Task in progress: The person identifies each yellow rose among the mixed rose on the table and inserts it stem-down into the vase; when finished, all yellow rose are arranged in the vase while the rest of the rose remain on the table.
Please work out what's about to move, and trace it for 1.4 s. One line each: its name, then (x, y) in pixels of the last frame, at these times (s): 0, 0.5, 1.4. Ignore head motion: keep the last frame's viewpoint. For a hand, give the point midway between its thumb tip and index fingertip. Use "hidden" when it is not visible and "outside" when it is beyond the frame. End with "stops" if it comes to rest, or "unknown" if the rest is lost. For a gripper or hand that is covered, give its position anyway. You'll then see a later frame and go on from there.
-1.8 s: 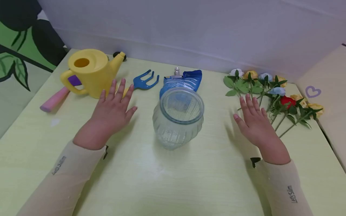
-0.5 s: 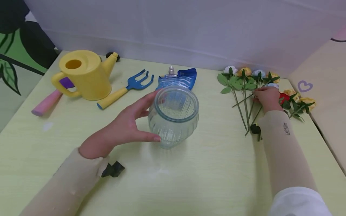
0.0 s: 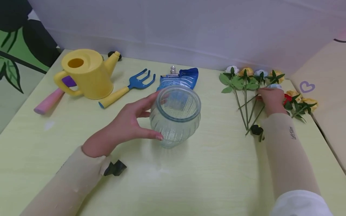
yellow rose: (273, 80) (282, 70) (245, 16)
right hand: (252, 89) (259, 79) (234, 30)

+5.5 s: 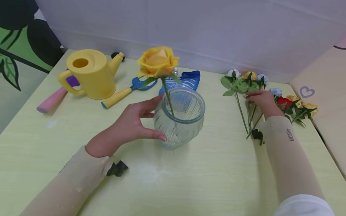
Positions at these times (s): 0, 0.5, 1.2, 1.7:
yellow rose: (248, 82) (257, 74) (261, 69) (259, 33)
right hand: (241, 96) (244, 89) (248, 77) (247, 47)

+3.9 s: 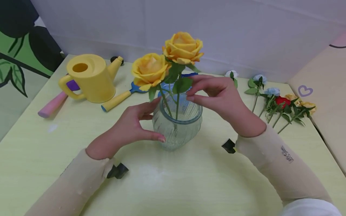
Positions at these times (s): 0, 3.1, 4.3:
yellow rose: (290, 101) (306, 100) (286, 12)
right hand: (185, 97) (283, 103) (244, 40)

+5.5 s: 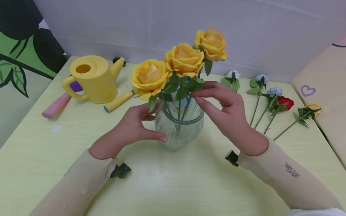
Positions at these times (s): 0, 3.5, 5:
yellow rose: (308, 113) (324, 111) (297, 27)
right hand: (191, 98) (298, 111) (252, 50)

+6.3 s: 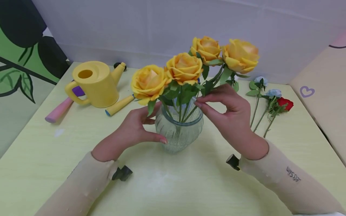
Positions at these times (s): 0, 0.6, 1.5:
yellow rose: (230, 67) (230, 78) hidden
right hand: (194, 102) (198, 116) unknown

